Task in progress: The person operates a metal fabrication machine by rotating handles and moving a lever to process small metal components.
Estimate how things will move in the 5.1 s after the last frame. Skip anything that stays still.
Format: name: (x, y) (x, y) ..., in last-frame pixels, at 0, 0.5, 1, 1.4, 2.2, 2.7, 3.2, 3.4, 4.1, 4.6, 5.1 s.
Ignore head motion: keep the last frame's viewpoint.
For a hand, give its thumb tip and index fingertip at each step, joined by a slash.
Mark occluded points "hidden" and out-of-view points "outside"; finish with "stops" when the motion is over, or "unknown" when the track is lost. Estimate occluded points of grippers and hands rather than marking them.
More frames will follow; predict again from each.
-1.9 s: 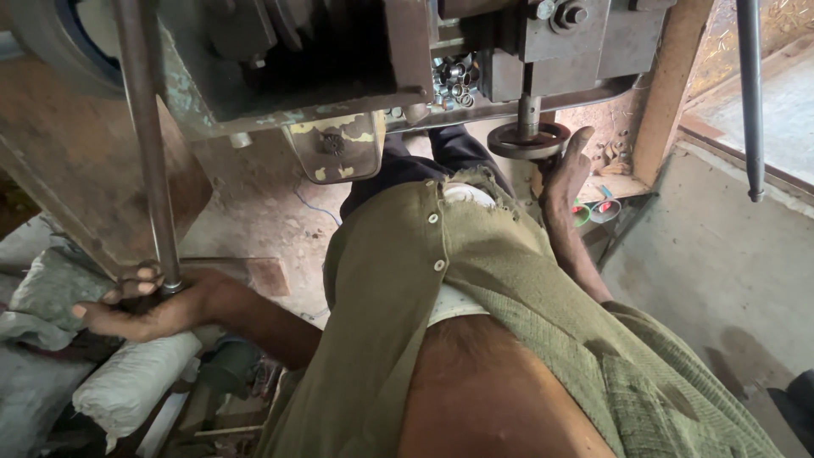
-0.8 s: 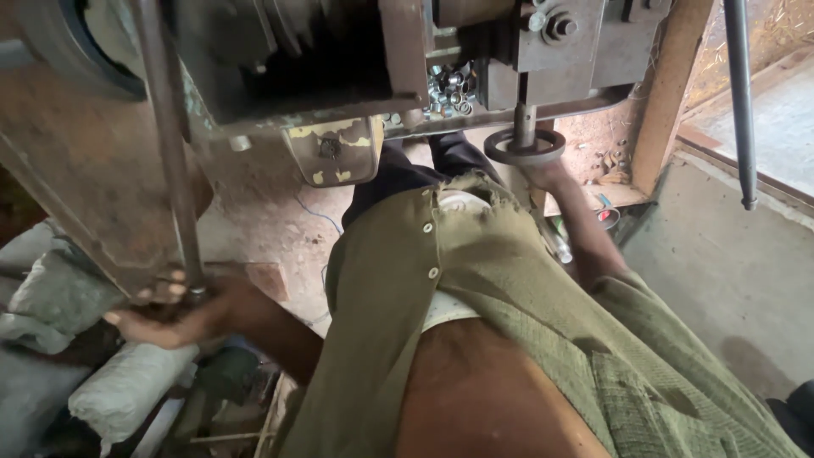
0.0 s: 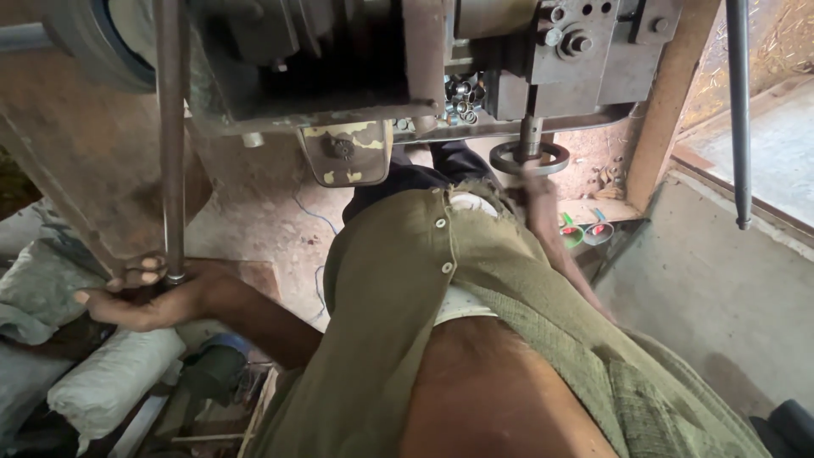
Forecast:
long steel lever: (172, 142) (175, 143) (165, 137) (172, 135) (157, 131) (158, 130) (160, 137) (160, 133) (155, 134) stops
left hand: (122, 276)/(82, 294) (115, 299)/(85, 287) (142, 270)/(90, 307) (163, 265)/(116, 312) (117, 300)/(83, 296) (128, 295)/(77, 303) (140, 279)/(87, 308) (138, 276)/(80, 306) (134, 278)/(80, 304) (138, 272)/(77, 308) (111, 305)/(76, 303)
right hand: (529, 166)/(517, 170) (595, 155)/(549, 165) (503, 158)/(501, 153) (493, 170)/(492, 160) (511, 172)/(501, 172) (587, 146)/(542, 168) (504, 163)/(499, 156) (522, 186)/(511, 184) (526, 173)/(530, 160) (573, 154)/(534, 153) (572, 150)/(534, 163)

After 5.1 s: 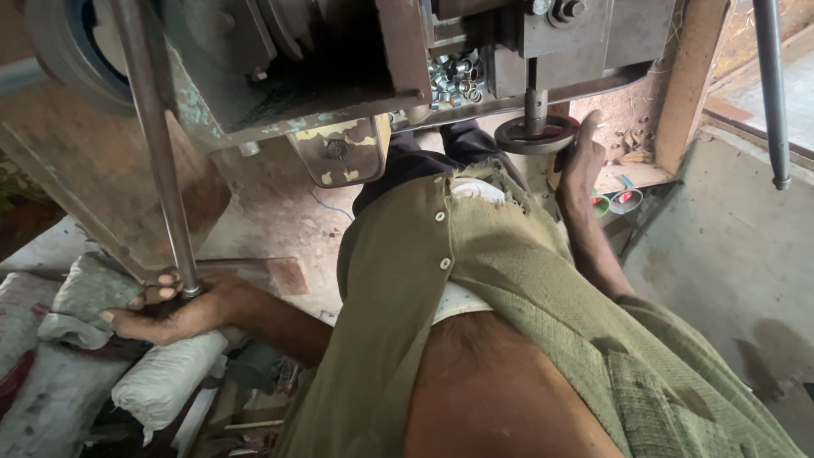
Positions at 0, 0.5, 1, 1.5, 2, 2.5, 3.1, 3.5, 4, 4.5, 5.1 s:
long steel lever: (159, 146) (160, 149) (160, 148) (156, 148) (159, 149) (162, 150) (174, 157) (163, 150) stops
left hand: (137, 309)/(105, 309) (158, 278)/(107, 316) (149, 299)/(105, 312) (137, 320)/(96, 310) (153, 286)/(105, 314) (154, 281)/(104, 314) (168, 276)/(119, 319) (164, 275)/(114, 313) (163, 276)/(104, 318) (150, 325)/(102, 311) (159, 280)/(110, 314)
right hand: (592, 117)/(551, 135) (551, 147)/(543, 150) (521, 143)/(513, 133) (503, 163)/(517, 136) (603, 123)/(554, 131) (493, 139)/(499, 136) (524, 141)/(516, 137) (549, 147)/(541, 136) (595, 125)/(549, 126) (571, 132)/(544, 142) (512, 161)/(508, 155)

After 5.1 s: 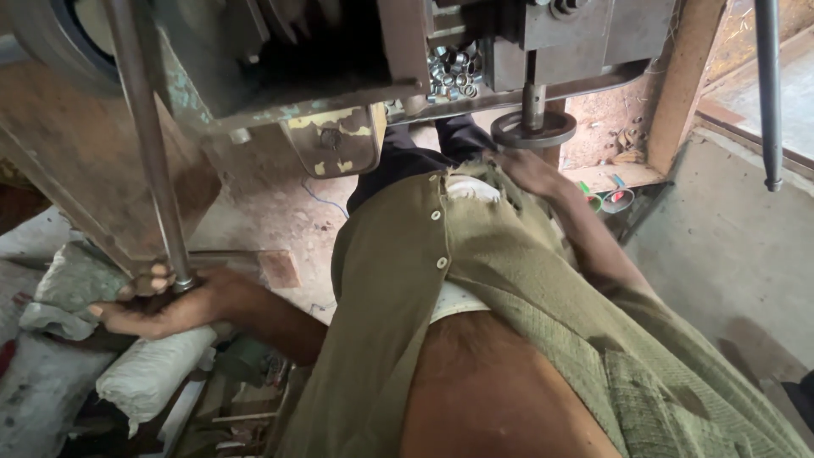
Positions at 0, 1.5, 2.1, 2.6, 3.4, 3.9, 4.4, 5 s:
left hand: (146, 276)/(94, 310) (137, 297)/(93, 317) (145, 288)/(92, 312) (143, 270)/(97, 312) (140, 276)/(87, 318) (142, 292)/(90, 317) (146, 278)/(92, 312) (150, 273)/(88, 312)
right hand: (508, 158)/(503, 152) (600, 121)/(548, 139) (543, 155)/(535, 156) (504, 143)/(499, 132) (593, 124)/(549, 121) (564, 132)/(540, 141) (537, 161)/(527, 160) (527, 159)/(518, 145)

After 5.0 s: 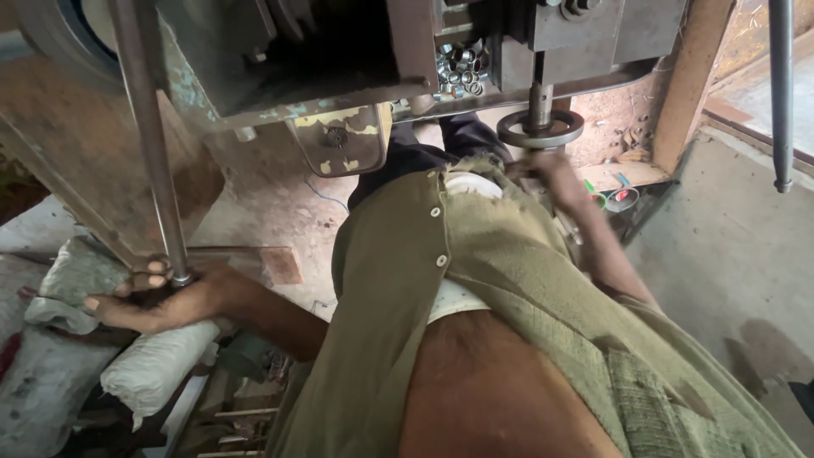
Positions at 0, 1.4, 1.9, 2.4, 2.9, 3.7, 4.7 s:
long steel lever: (153, 140) (156, 142) (173, 147) (158, 145) (154, 146) (158, 144) (148, 142)
left hand: (151, 269)/(90, 308) (120, 300)/(92, 295) (165, 277)/(129, 303) (152, 270)/(102, 310) (116, 319)/(99, 293) (143, 285)/(97, 305) (132, 295)/(87, 301)
right hand: (530, 155)/(520, 141) (502, 136)/(501, 128) (512, 134)/(513, 133) (545, 142)/(541, 129) (595, 123)/(554, 120) (506, 139)/(504, 141) (545, 145)/(537, 141)

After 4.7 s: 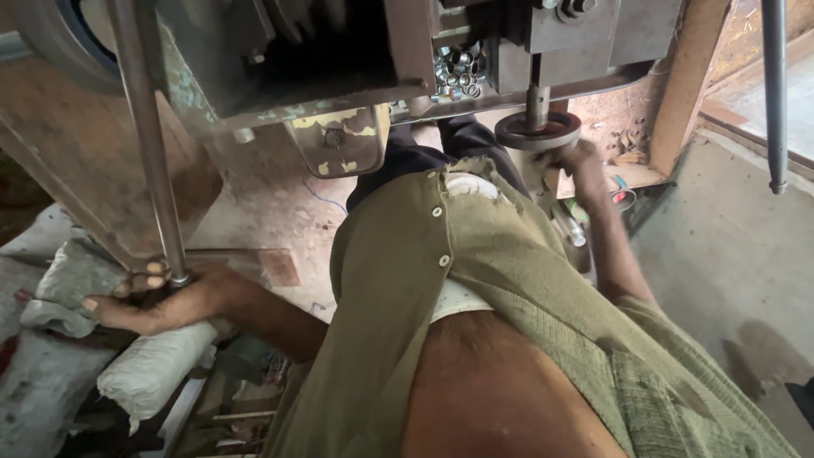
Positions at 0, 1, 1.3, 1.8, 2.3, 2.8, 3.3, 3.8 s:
left hand: (134, 294)/(89, 300) (144, 278)/(98, 311) (146, 270)/(102, 305) (167, 265)/(119, 312) (148, 273)/(97, 308) (145, 275)/(102, 312) (123, 314)/(91, 299) (129, 302)/(86, 301)
right hand: (547, 146)/(539, 142) (595, 121)/(551, 141) (512, 133)/(513, 126) (516, 144)/(506, 132) (544, 145)/(538, 134) (594, 129)/(551, 126) (584, 123)/(545, 131) (552, 151)/(541, 158)

